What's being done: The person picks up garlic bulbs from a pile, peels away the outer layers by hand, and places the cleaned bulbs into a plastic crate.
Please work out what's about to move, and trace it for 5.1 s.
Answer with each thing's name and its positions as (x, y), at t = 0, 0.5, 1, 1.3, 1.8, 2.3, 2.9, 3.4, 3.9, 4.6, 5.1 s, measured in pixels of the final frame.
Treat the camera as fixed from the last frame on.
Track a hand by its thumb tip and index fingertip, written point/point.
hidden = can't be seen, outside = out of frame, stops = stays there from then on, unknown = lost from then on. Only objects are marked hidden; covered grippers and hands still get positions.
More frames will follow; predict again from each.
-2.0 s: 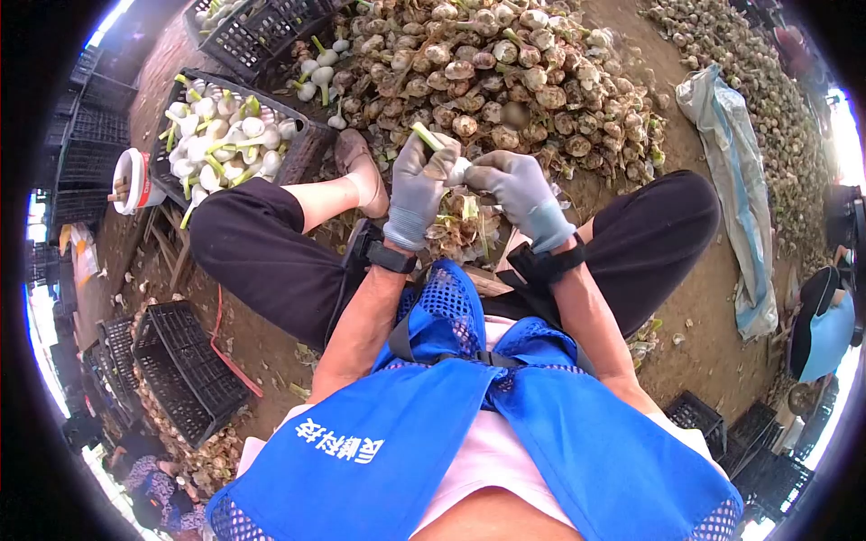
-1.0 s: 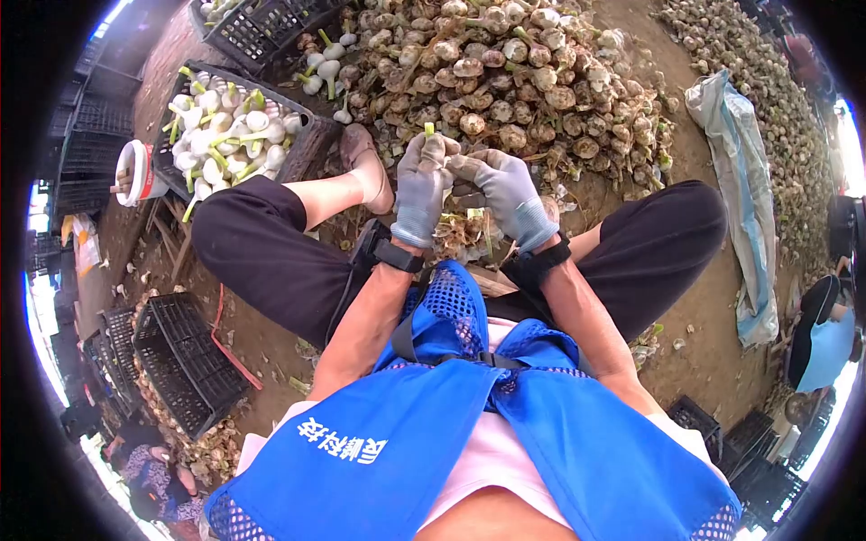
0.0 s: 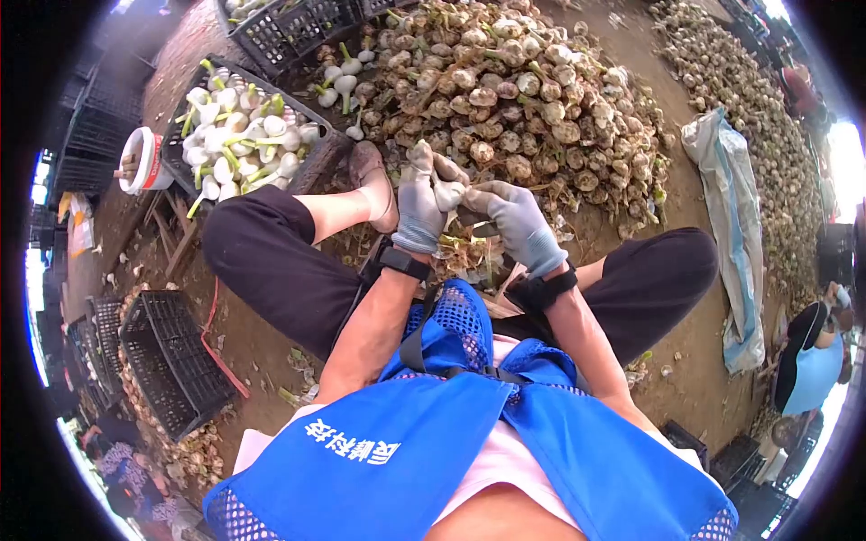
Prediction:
garlic bulb with stem: (448, 195) (444, 191) (446, 193) (453, 196) (434, 195) (397, 71) hidden hidden hidden hidden hidden
garlic bulb with stem: hidden hidden hidden hidden hidden hidden hidden (470, 178) (487, 192) (457, 196) (469, 194)
left hand: (422, 148)/(440, 168) (425, 147)/(438, 169) (421, 146)/(433, 173) (423, 144)/(439, 178) (412, 159)/(441, 173) (398, 173)/(406, 187) (421, 171)/(429, 176) (451, 150)/(476, 155) (486, 184)/(488, 163) (436, 169)/(465, 182) (450, 166)/(471, 177)
right hand: (473, 196)/(469, 197) (472, 184)/(457, 196) (472, 189)/(456, 195) (468, 208)/(455, 209) (454, 250)/(457, 247) (430, 95)/(418, 85) (494, 202)/(492, 184) (527, 179)/(521, 170) (512, 181)/(504, 177) (489, 195)/(483, 184) (500, 210)/(489, 206)

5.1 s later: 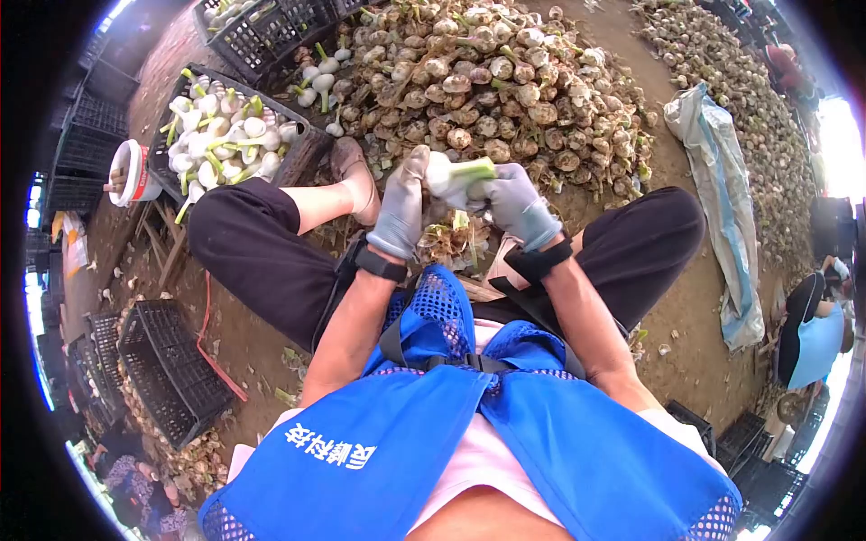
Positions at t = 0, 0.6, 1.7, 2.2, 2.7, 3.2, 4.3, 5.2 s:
garlic bulb with stem: (440, 174) (450, 179) (431, 171) (424, 166) (419, 176) (269, 89) hidden hidden
left hand: (419, 148)/(441, 158) (429, 149)/(447, 155) (413, 160)/(418, 164) (403, 155)/(408, 159) (388, 167)/(394, 176) (399, 157)/(412, 158) (414, 178)/(425, 184) (371, 149)/(382, 140)
right hand: (473, 189)/(462, 185) (486, 189)/(474, 185) (485, 157)/(472, 162) (477, 184)/(476, 182) (415, 165)/(408, 163) (271, 90)/(276, 89) (482, 189)/(480, 190) (449, 188)/(453, 178)

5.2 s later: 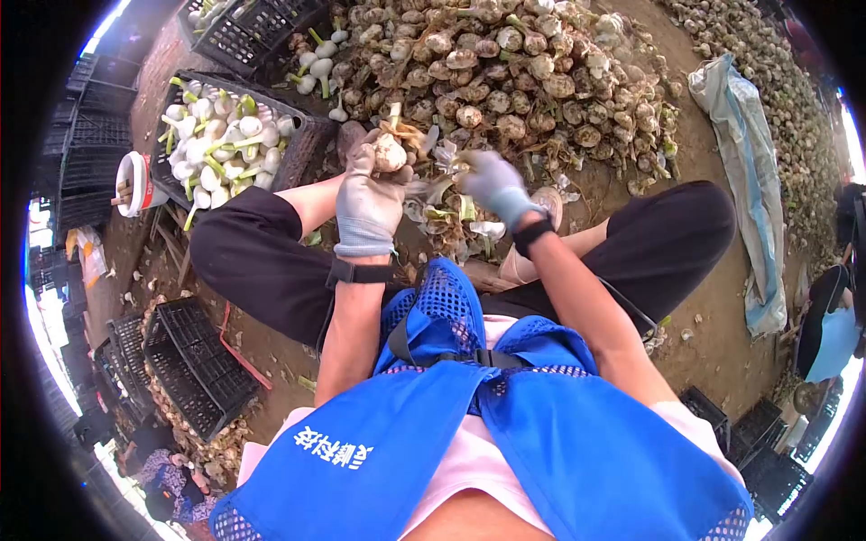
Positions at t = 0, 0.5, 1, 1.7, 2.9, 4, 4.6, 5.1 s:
garlic bulb with stem: (388, 151) (403, 145) (472, 136) (482, 147) (485, 168) (474, 155) (463, 154) (471, 170)
left hand: (365, 144)/(378, 133) (377, 133)/(393, 124) (455, 121)/(466, 109) (473, 141)/(478, 125) (471, 146)/(479, 149) (446, 143)/(464, 132) (455, 149)/(462, 128) (454, 135)/(482, 146)
right hand: (459, 174)/(463, 162) (490, 250)/(467, 234) (507, 148)/(499, 146) (508, 136)/(495, 143) (500, 173)/(489, 168) (502, 179)/(495, 164) (493, 179)/(484, 168) (515, 161)/(511, 162)

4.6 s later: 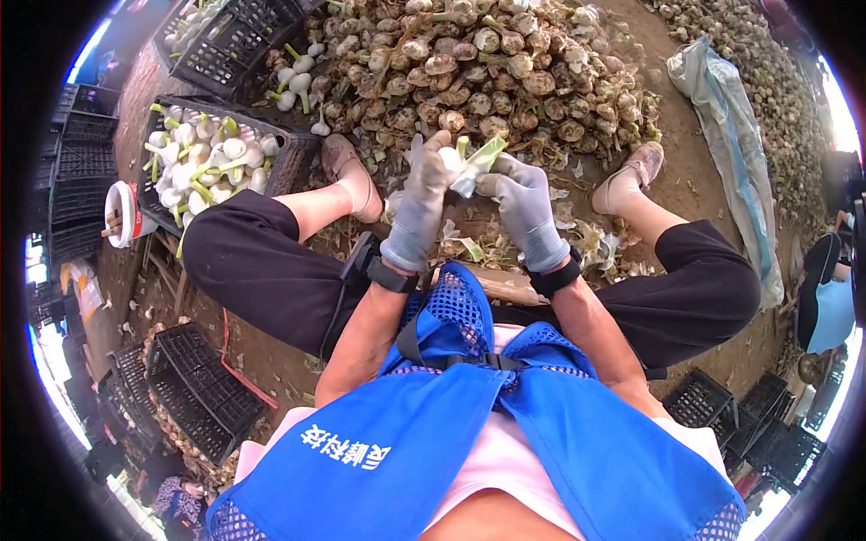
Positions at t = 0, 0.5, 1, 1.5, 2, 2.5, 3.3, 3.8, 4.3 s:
garlic bulb with stem: (449, 162) (459, 178) (459, 190) (464, 181) (460, 199) (453, 189) (470, 176) (446, 175) (242, 42)
left hand: (441, 158)/(446, 136) (439, 144)/(468, 152) (451, 161)/(476, 164) (464, 175)/(468, 173) (445, 171)/(454, 179) (441, 165)/(462, 167) (466, 143)/(472, 158) (433, 148)/(443, 149) (227, 71)/(269, 43)
right hand: (481, 185)/(471, 174) (501, 163)/(497, 164) (473, 178)/(472, 173) (480, 182)/(474, 161) (473, 205)/(467, 199) (487, 204)/(483, 202) (483, 190)/(487, 184) (625, 159)/(629, 157) (581, 144)/(579, 146)

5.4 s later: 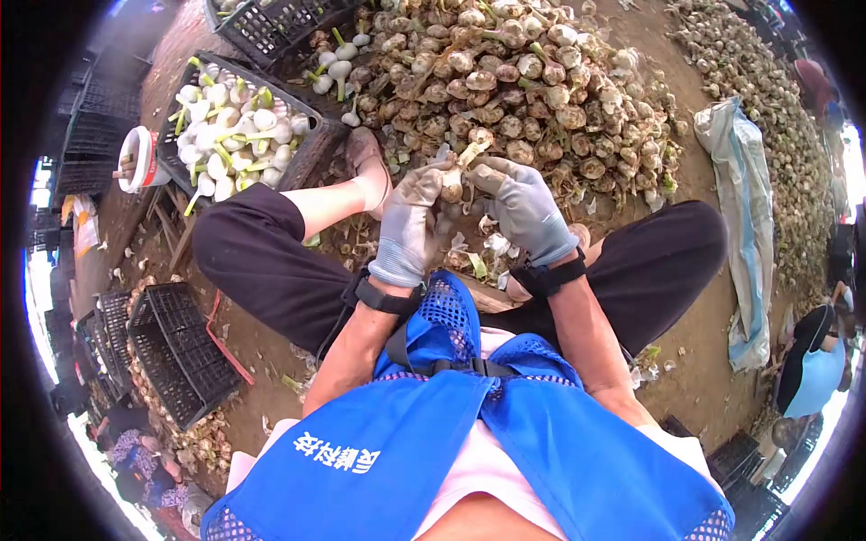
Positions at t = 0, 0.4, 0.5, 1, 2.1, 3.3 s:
garlic bulb with stem: (452, 183) (458, 189) (458, 190) (451, 202) (464, 205) (445, 190)
left hand: (437, 175)/(449, 171) (445, 176)/(455, 174) (456, 180)/(460, 172) (426, 176)/(456, 200) (447, 181)/(458, 181) (426, 177)/(441, 168)
right hand: (477, 167)/(464, 165) (480, 177)/(471, 173) (480, 186)/(471, 179) (477, 199)/(468, 191) (499, 180)/(494, 178) (478, 194)/(475, 182)

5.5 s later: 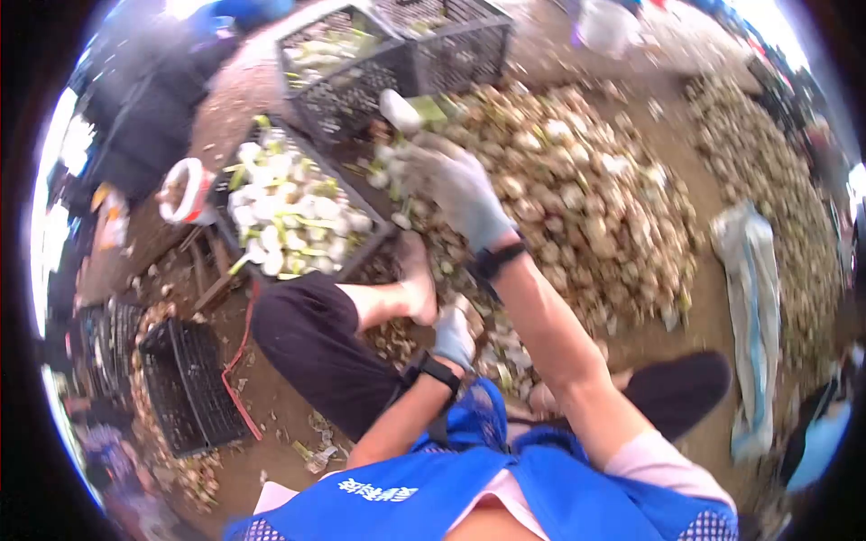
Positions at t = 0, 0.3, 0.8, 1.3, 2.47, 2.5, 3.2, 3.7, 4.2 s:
garlic bulb with stem: hidden hidden (634, 210) (526, 305) (520, 313) (519, 314) (512, 315) (512, 324) (518, 319)
left hand: (462, 296)/(465, 307) (473, 299)/(484, 304) (495, 302)/(507, 309) (520, 310)/(523, 288) (515, 311)/(520, 295) (513, 311)/(519, 296) (499, 300)/(522, 314) (509, 309)/(522, 319) (507, 303)/(521, 304)
right hand: (422, 172)/(413, 154) (560, 249)/(567, 240) (625, 216)/(626, 208) (556, 300)/(546, 294) (545, 308)/(537, 303) (546, 309)/(538, 304) (536, 321)/(532, 311) (534, 338)/(529, 329) (547, 326)/(542, 316)

